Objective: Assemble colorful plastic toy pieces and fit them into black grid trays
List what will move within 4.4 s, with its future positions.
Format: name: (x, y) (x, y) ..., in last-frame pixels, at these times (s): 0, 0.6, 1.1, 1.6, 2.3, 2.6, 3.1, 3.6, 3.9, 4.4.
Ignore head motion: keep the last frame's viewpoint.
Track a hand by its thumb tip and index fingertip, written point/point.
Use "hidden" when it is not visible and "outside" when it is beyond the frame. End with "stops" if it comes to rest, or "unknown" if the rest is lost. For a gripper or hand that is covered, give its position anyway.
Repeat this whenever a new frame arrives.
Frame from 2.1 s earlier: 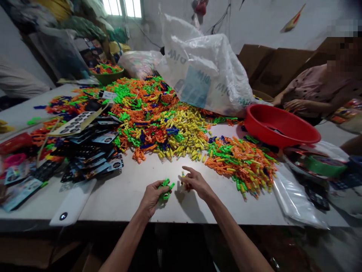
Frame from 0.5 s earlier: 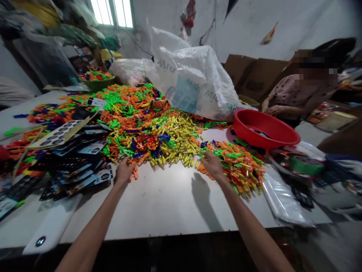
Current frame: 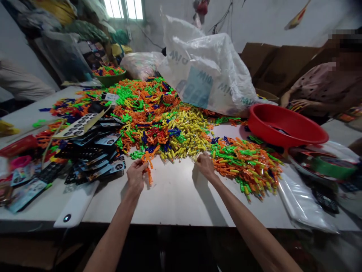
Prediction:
orange plastic toy figure: (148, 171) (158, 188) (164, 190) (168, 190) (168, 194) hidden hidden hidden hidden hidden
orange plastic toy figure: (147, 158) (153, 175) (155, 176) (155, 176) (155, 176) (158, 176) (163, 171) (179, 178) (180, 187) (183, 190)
small yellow plastic pegs: hidden hidden hidden hidden hidden hidden hidden (188, 173) (185, 182) (188, 187)
left hand: (150, 163)/(144, 160) (162, 185)/(159, 177) (165, 184)/(160, 181) (166, 185)/(164, 182) (171, 189)/(167, 187) (160, 177)/(162, 169) (167, 174)/(163, 176) (181, 177)/(181, 180) (184, 187)/(184, 190) (186, 191)/(185, 195)
right hand: (200, 162)/(197, 162) (196, 164)/(191, 159) (179, 182)/(179, 180) (179, 184)/(177, 183) (178, 187)/(178, 191) (228, 152)/(230, 151) (200, 160)/(199, 157) (190, 171)/(190, 175) (185, 179)/(187, 183) (187, 182)/(190, 186)

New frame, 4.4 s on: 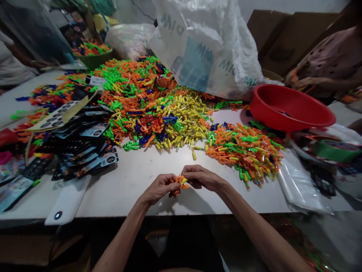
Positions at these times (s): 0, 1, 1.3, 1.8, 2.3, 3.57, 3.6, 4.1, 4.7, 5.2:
orange plastic toy figure: hidden (150, 149) (152, 162) (154, 172) (161, 173) hidden hidden hidden hidden hidden
blue plastic toy figure: hidden hidden (144, 156) (144, 156) (144, 156) (150, 179) (152, 180) (169, 180) (174, 176) hidden
green plastic toy figure: (132, 145) (132, 145) (132, 145) (132, 145) (132, 145) (132, 145) (132, 145) (132, 145) (132, 145) (148, 153)
small yellow plastic pegs: hidden (191, 154) (188, 157) (168, 178) (167, 176) hidden hidden hidden hidden hidden
small yellow plastic pegs: hidden hidden hidden hidden hidden (187, 158) (186, 159) (174, 173) (179, 174) hidden
left hand: (181, 185)/(181, 188) (151, 150)/(152, 150) (160, 161)/(159, 162) (160, 168)/(156, 167) (163, 169)/(160, 170) (154, 166)/(154, 165) (154, 165)/(155, 164) (173, 179)/(173, 171) (174, 176)/(176, 166) (146, 155)/(149, 156)
right hand: (183, 175)/(186, 179) (192, 155)/(191, 154) (186, 155)/(186, 152) (172, 177)/(175, 174) (171, 175)/(172, 174) (185, 160)/(186, 163) (185, 160)/(186, 163) (176, 169)/(177, 174) (181, 169)/(185, 170) (174, 152)/(172, 152)

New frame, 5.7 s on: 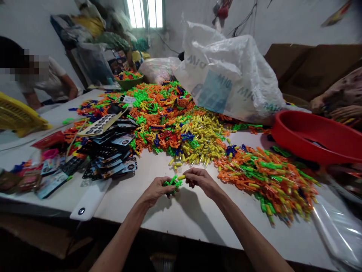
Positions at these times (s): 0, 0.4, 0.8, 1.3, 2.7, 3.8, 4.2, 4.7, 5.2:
green plastic toy figure: (173, 184) (182, 195) (193, 183) hidden hidden hidden hidden hidden hidden
yellow plastic toy figure: hidden hidden hidden hidden (154, 174) (178, 198) (182, 194) stops
small yellow plastic pegs: (182, 178) (187, 190) (199, 182) hidden hidden hidden hidden hidden hidden
small yellow plastic pegs: hidden hidden hidden hidden (190, 176) (187, 189) (190, 190) stops
left hand: (177, 188)/(177, 187) (185, 197)/(183, 196) (187, 182)/(187, 180) (155, 153)/(159, 141) (156, 179)/(155, 174) (181, 196)/(177, 193) (185, 191)/(183, 189) (188, 191)/(186, 190) (190, 191)/(187, 191)
right hand: (187, 175)/(185, 177) (192, 185)/(189, 189) (205, 180)/(203, 183) (197, 155)/(200, 151) (190, 179)/(193, 176) (188, 184)/(192, 183) (193, 186)/(194, 185) (193, 186)/(196, 189) (194, 188)/(195, 194)

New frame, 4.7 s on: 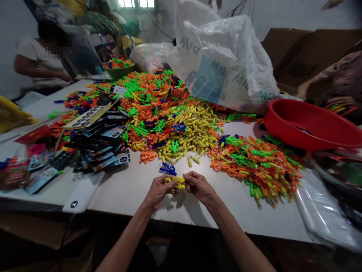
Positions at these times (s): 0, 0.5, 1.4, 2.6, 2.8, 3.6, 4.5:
blue plastic toy figure: (167, 169) (167, 169) (165, 166) (176, 184) (177, 184) (207, 159) hidden
orange plastic toy figure: (150, 156) (150, 156) (150, 156) (150, 156) (150, 156) (150, 156) (173, 172)
small yellow plastic pegs: hidden hidden (188, 163) (183, 180) (183, 181) (215, 159) hidden
left hand: (178, 181)/(177, 180) (181, 181)/(178, 181) (168, 172)/(168, 159) (181, 181)/(180, 176) (180, 179)/(181, 176) (168, 163)/(170, 159) (174, 166)/(169, 166)
right hand: (184, 176)/(187, 179) (184, 177)/(186, 183) (187, 162)/(186, 162) (187, 179)/(186, 179) (187, 180)/(186, 180) (219, 160)/(222, 160) (188, 175)/(189, 173)

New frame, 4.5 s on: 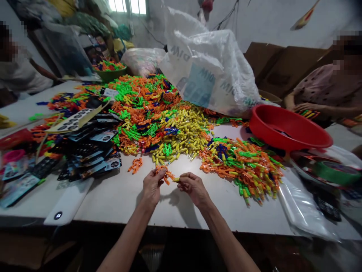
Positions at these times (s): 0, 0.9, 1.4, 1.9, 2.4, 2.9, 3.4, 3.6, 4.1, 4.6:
orange plastic toy figure: (166, 176) (169, 184) (184, 174) hidden hidden hidden hidden hidden hidden hidden
orange plastic toy figure: (135, 165) (135, 165) (135, 165) (140, 175) (151, 183) (155, 187) (221, 150) hidden hidden hidden
orange plastic toy figure: hidden hidden hidden hidden hidden hidden hidden hidden (152, 154) (169, 182)
orange plastic toy figure: hidden hidden hidden hidden hidden hidden hidden hidden (145, 154) (159, 188)
small yellow plastic pegs: (176, 180) (175, 185) (193, 175) hidden hidden hidden hidden hidden hidden hidden
small yellow plastic pegs: hidden hidden hidden hidden hidden hidden hidden hidden (180, 162) (176, 179)
left hand: (167, 170)/(162, 170) (170, 179)/(167, 180) (170, 173)/(166, 169) (148, 170)/(144, 169) (155, 175)/(153, 175) (160, 178)/(156, 179) (153, 159)/(154, 157) (154, 145)/(152, 138) (151, 155)/(148, 154) (166, 180)/(165, 176)
right hand: (180, 178)/(182, 176) (179, 187)/(180, 184) (199, 175)/(200, 175) (161, 166)/(159, 164) (167, 179)/(165, 180) (168, 182)/(168, 185) (224, 153)/(229, 149) (179, 160)/(181, 158) (179, 166)/(179, 163) (180, 178)/(181, 181)

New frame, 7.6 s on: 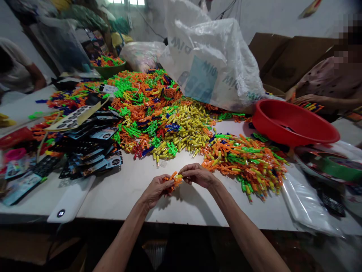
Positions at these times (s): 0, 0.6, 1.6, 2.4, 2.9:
orange plastic toy figure: (173, 182) (177, 187) (199, 178) hidden hidden
green plastic toy figure: (171, 148) (171, 148) (171, 148) (171, 148) (178, 152)
small yellow plastic pegs: (179, 178) (183, 183) (204, 176) hidden hidden
left hand: (176, 181)/(173, 185) (180, 188)/(176, 191) (203, 177)/(197, 180) (155, 152)/(158, 150) (160, 163)/(159, 159)
right hand: (183, 175)/(180, 174) (187, 185)/(185, 183) (210, 172)/(208, 174) (182, 150)/(182, 149) (177, 157)/(177, 161)

